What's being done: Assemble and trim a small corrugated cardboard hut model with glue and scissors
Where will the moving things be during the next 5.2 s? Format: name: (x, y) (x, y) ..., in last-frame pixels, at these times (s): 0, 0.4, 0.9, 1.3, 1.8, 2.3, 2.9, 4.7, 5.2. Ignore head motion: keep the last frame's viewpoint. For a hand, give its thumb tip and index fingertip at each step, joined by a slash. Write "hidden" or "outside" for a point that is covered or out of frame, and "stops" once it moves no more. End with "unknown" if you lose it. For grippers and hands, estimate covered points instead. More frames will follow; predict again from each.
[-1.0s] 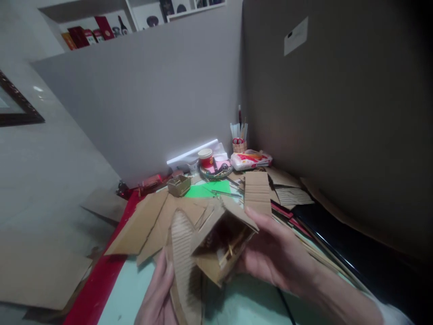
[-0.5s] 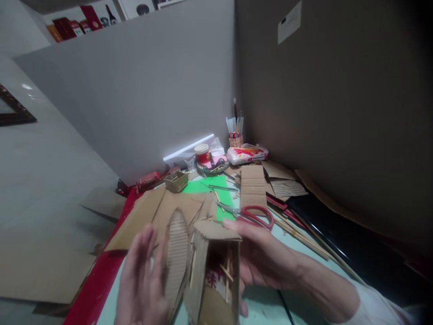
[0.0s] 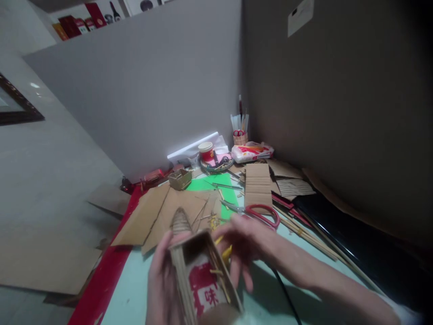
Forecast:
small cardboard hut model: (205, 280) (184, 272) (161, 262) (157, 265) (157, 269) (158, 270) (161, 268) (170, 257) (174, 257)
red-handled scissors: (252, 213) (243, 213) (241, 208) (217, 259) (213, 263) (213, 263) (216, 265) (221, 262) hidden
right hand: (226, 213)/(215, 258) (248, 220)/(255, 219) (244, 219)/(243, 207) (230, 317)/(212, 245) (216, 316)/(207, 262) (221, 304)/(203, 257) (227, 271)/(212, 272) (239, 269)/(220, 263) unknown

